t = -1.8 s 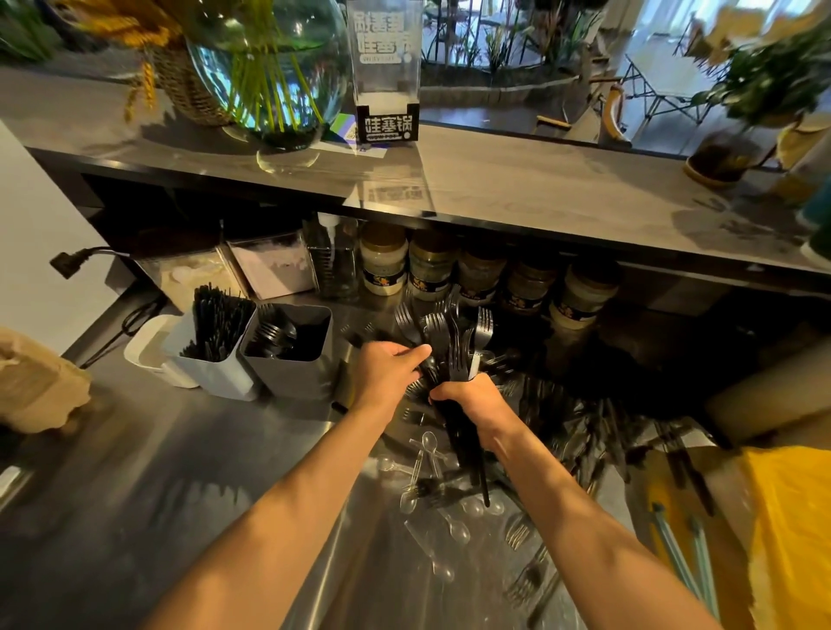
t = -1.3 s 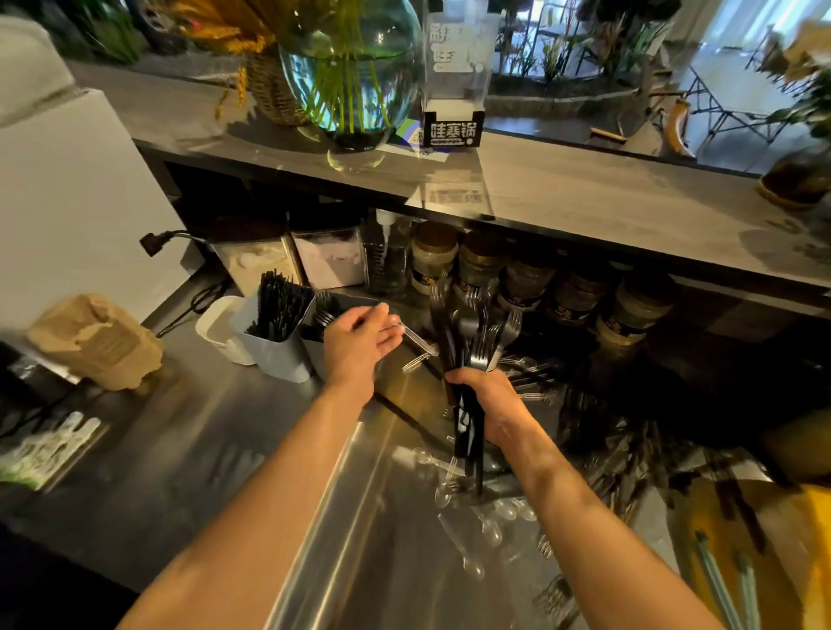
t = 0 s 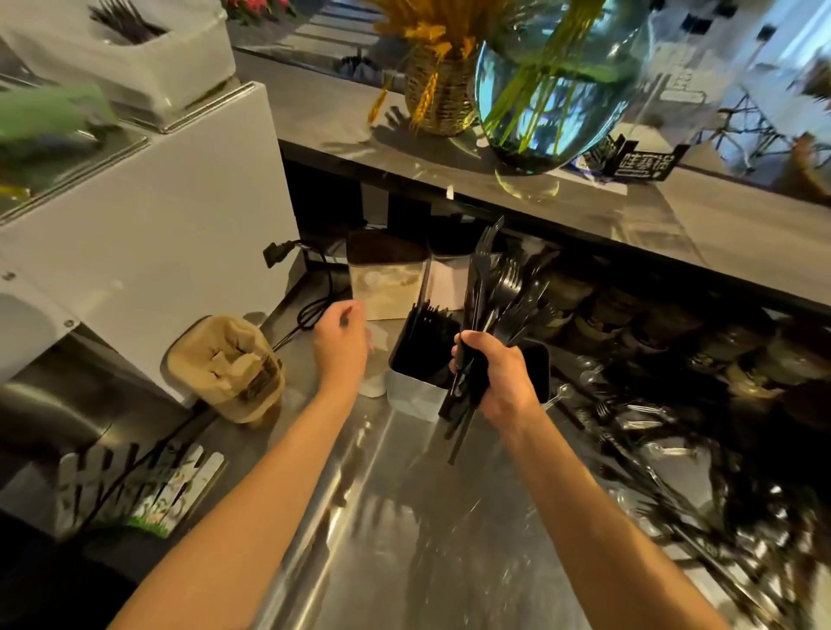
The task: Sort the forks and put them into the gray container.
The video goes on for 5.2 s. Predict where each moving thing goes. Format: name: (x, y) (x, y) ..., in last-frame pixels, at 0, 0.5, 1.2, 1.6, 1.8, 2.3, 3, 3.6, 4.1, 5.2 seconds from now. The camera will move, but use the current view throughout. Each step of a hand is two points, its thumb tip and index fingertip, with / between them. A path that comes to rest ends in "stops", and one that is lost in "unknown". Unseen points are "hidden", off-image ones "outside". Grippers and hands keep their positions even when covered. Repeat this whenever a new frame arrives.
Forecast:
bundle of black plastic forks: (483, 338) (657, 370) (830, 489) (828, 515) outside (795, 503) (753, 485) (735, 473) (741, 480) (736, 407)
left hand: (354, 309)/(364, 307) (553, 366)/(590, 372) (747, 397)/(754, 423) (763, 363)/(782, 374) (809, 363)/(767, 357) (763, 382)/(771, 398) (809, 397)/(790, 387) (749, 314)/(737, 304) (771, 389)/(751, 339) (740, 415)/(697, 420)
right hand: (463, 337)/(453, 342) (626, 350)/(620, 355) (791, 481)/(773, 484) (797, 528)/(812, 539) (790, 523)/(799, 535) (762, 492)/(765, 510) (703, 485)/(710, 465) (708, 492)/(705, 478) (693, 480)/(702, 479) (723, 388)/(694, 382)

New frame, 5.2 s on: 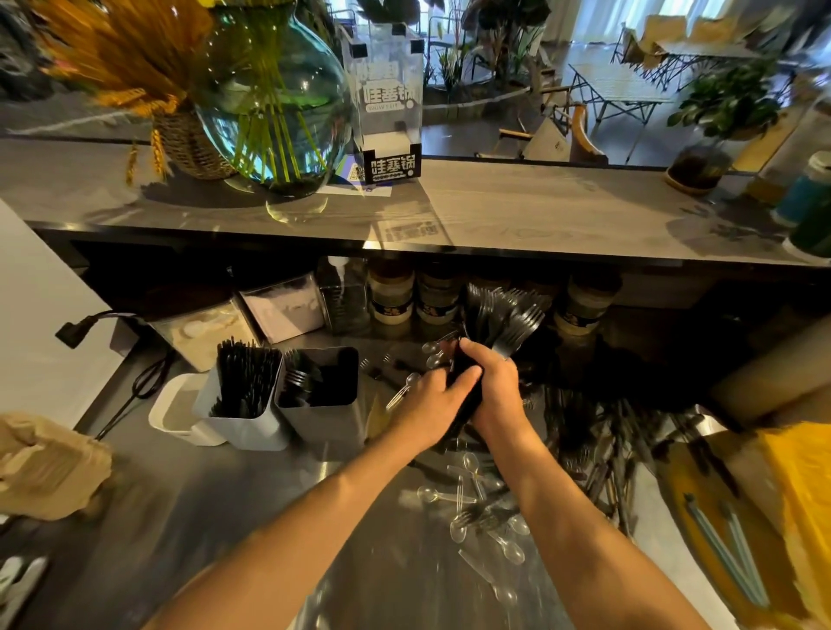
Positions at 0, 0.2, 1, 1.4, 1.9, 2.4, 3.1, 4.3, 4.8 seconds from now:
bundle of black plastic forks: (480, 357) (465, 362) (356, 352) (328, 353) (321, 356) (328, 356) (326, 352) (335, 347) (336, 347)
left hand: (473, 364)/(463, 377) (475, 393)/(463, 385) (355, 351)/(357, 347) (313, 354)/(317, 358) (314, 348)/(311, 357) (309, 355)/(300, 364) (314, 342)/(313, 371) (323, 345)/(310, 360) (317, 341)/(309, 361)
right hand: (461, 345)/(452, 346) (453, 339)/(433, 345) (355, 338)/(342, 341) (331, 334)/(324, 337) (316, 336)/(316, 338) (342, 331)/(347, 340) (334, 331)/(332, 337) (341, 324)/(340, 325) (345, 321)/(344, 320)

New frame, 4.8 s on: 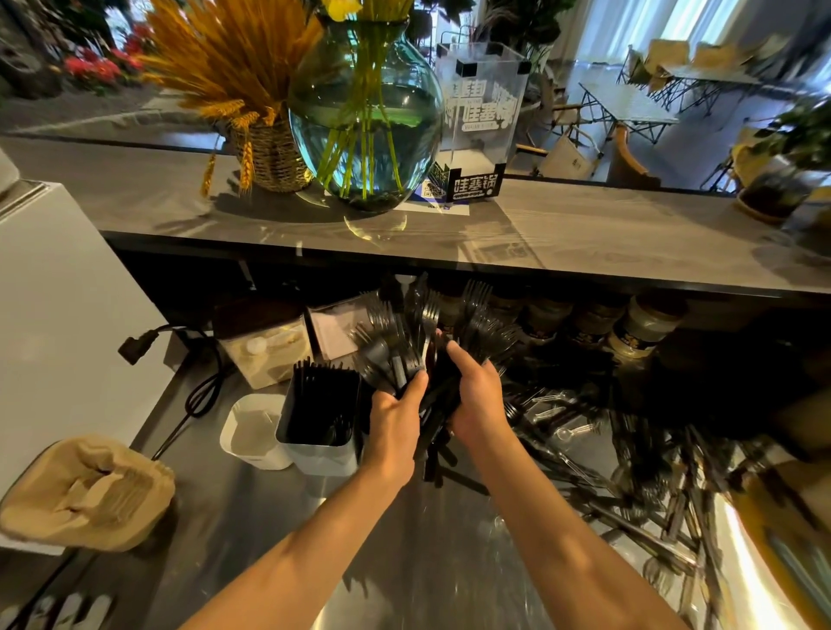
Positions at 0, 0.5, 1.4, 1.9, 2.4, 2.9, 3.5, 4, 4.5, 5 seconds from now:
bundle of black plastic forks: (438, 374) (436, 377) (429, 396) (447, 386) (433, 413) (487, 346) (444, 353) (418, 402) (418, 409) (427, 419)
left hand: (424, 368)/(412, 389) (422, 369)/(414, 389) (450, 421)/(418, 387) (455, 388)/(434, 403) (424, 327)/(432, 330) (403, 362)/(438, 374) (375, 301)/(394, 303) (435, 303)/(441, 299) (420, 281)/(433, 284) (439, 303)/(451, 324)
right hand: (446, 347)/(439, 344) (436, 350)/(432, 350) (411, 365)/(403, 371) (433, 360)/(424, 365) (414, 380)/(404, 379) (470, 331)/(470, 325) (413, 371)/(420, 376) (394, 439)/(391, 415) (405, 446)/(410, 435) (400, 440)/(396, 420)

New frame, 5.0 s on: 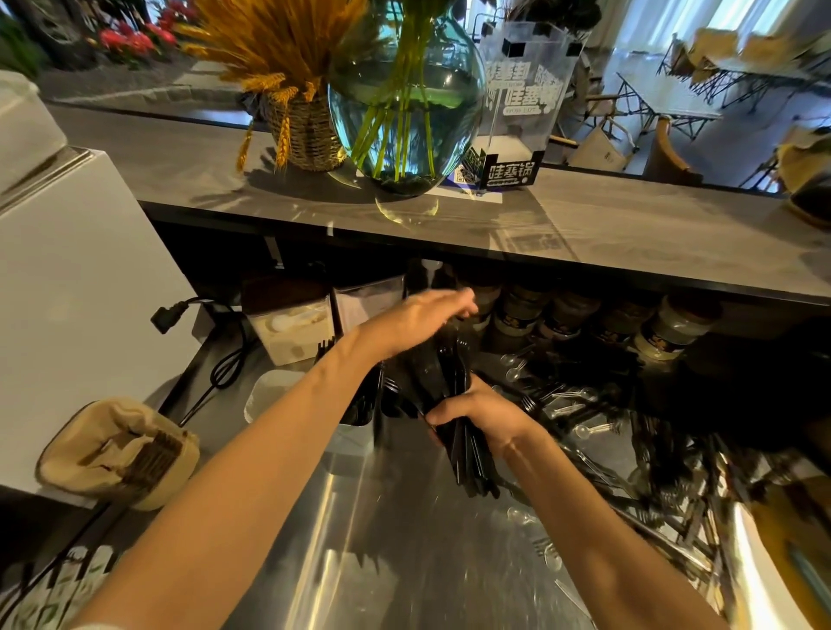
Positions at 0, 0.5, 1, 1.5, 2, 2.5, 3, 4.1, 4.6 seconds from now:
bundle of black plastic forks: (452, 405) (455, 372) (471, 355) (494, 329) (491, 333) (454, 325) (430, 354) (436, 385) (436, 385)
left hand: (470, 290)/(480, 312) (423, 293)/(444, 301) (430, 282)/(453, 292) (455, 333)/(473, 329) (429, 312)/(460, 325) (370, 298)/(400, 306) (406, 317)/(436, 325) (406, 330)/(430, 333) (431, 375)/(433, 360)
right hand: (424, 425)/(421, 404) (431, 357)/(428, 354) (451, 336)/(448, 335) (478, 304)/(478, 312) (464, 312)/(456, 319) (425, 335)/(430, 328) (408, 375)/(426, 338) (470, 353)/(461, 336) (490, 357)/(479, 345)

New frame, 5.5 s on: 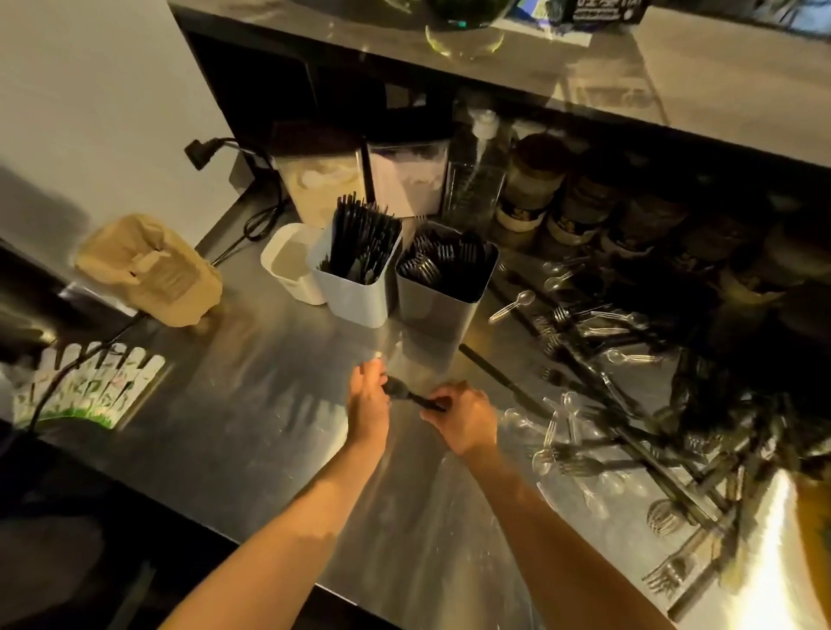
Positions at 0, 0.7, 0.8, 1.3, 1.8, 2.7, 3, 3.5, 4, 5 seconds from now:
single black plastic fork: (418, 399) (450, 311) (452, 289) (438, 231) hidden hidden hidden hidden hidden hidden
black plastic knife and fork bunch: hidden hidden hidden hidden hidden hidden hidden hidden (686, 541) (657, 465)
pile of mixed plastic cutlery: (649, 409) (649, 409) (649, 409) (649, 409) (649, 409) (680, 408) (692, 397) (709, 401) stops
left hand: (379, 360)/(387, 366) (424, 299)/(429, 303) (428, 275)/(432, 274) (444, 221)/(440, 222) (521, 259)/(536, 260) (634, 394)/(618, 408) (654, 388)/(643, 400) (648, 405)/(632, 416) (654, 436)/(648, 453) (603, 441)/(612, 440)
right hand: (424, 409)/(430, 397) (457, 327)/(449, 324) (464, 305)/(456, 301) (532, 266)/(551, 242) (590, 306)/(610, 289) (715, 403)/(781, 423) (672, 416)/(706, 398) (763, 464)/(770, 486) (761, 502)/(739, 506) (647, 464)/(666, 475)

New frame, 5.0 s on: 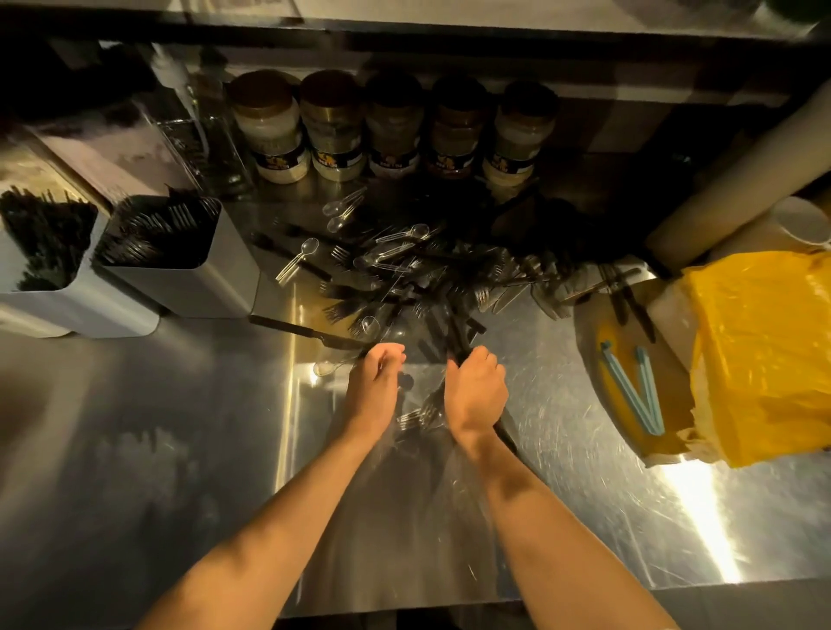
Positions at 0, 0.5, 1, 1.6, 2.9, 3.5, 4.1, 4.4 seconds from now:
black plastic knife and fork bunch: (461, 353) (477, 329) (557, 281) (546, 276) (537, 284) (511, 251) (493, 253) (462, 269)
small handful of black plastic forks: hidden hidden hidden (446, 303) (412, 302) (408, 261) (347, 193) (341, 177)
pile of mixed plastic cutlery: (422, 279) (422, 279) (463, 253) (461, 255) (445, 265) stops
left hand: (393, 352)/(405, 348) (412, 276)/(379, 268) (481, 244)/(409, 238) (472, 275)/(432, 227) (435, 277)/(419, 271) (435, 229)/(429, 241) (354, 175)/(350, 196) (327, 122)/(339, 154)
right hand: (452, 356)/(472, 359) (469, 341)/(473, 350) (542, 283)/(540, 296) (539, 278)/(539, 274) (521, 284)/(518, 290) (491, 226)/(484, 233) (471, 224)/(468, 240) (451, 223)/(447, 240)

